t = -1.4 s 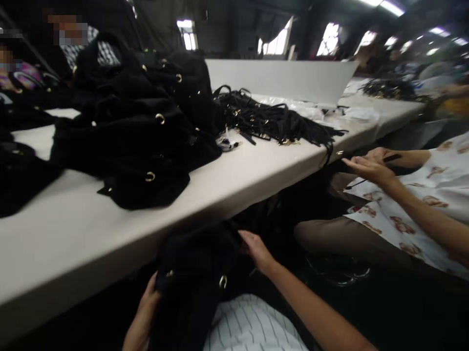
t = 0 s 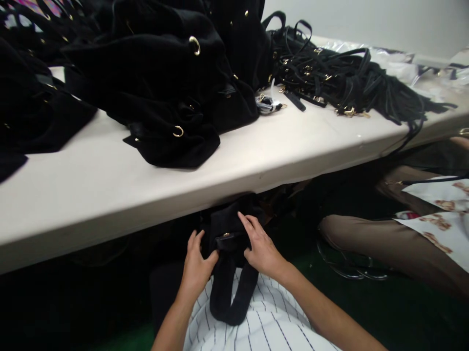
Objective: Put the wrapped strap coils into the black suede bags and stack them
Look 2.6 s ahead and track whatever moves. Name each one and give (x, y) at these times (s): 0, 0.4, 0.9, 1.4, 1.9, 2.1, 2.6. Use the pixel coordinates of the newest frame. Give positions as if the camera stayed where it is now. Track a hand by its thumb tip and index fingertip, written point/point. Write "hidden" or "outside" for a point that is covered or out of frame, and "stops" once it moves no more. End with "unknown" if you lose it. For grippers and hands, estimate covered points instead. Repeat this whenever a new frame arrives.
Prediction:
black suede bag with gold rings: (232, 244) (236, 244) (240, 241) (237, 234) (234, 238) (234, 243) (229, 245)
left hand: (216, 247)/(206, 231) (221, 250)/(219, 239) (227, 268)/(220, 236) (232, 284)/(221, 231) (209, 234)/(205, 219) (208, 247)/(206, 230) (226, 262)/(227, 239)
right hand: (252, 249)/(240, 213) (253, 248)/(245, 215) (256, 244)/(248, 208) (248, 230)/(252, 197) (269, 244)/(257, 205) (268, 237)/(255, 208) (248, 247)/(251, 205)

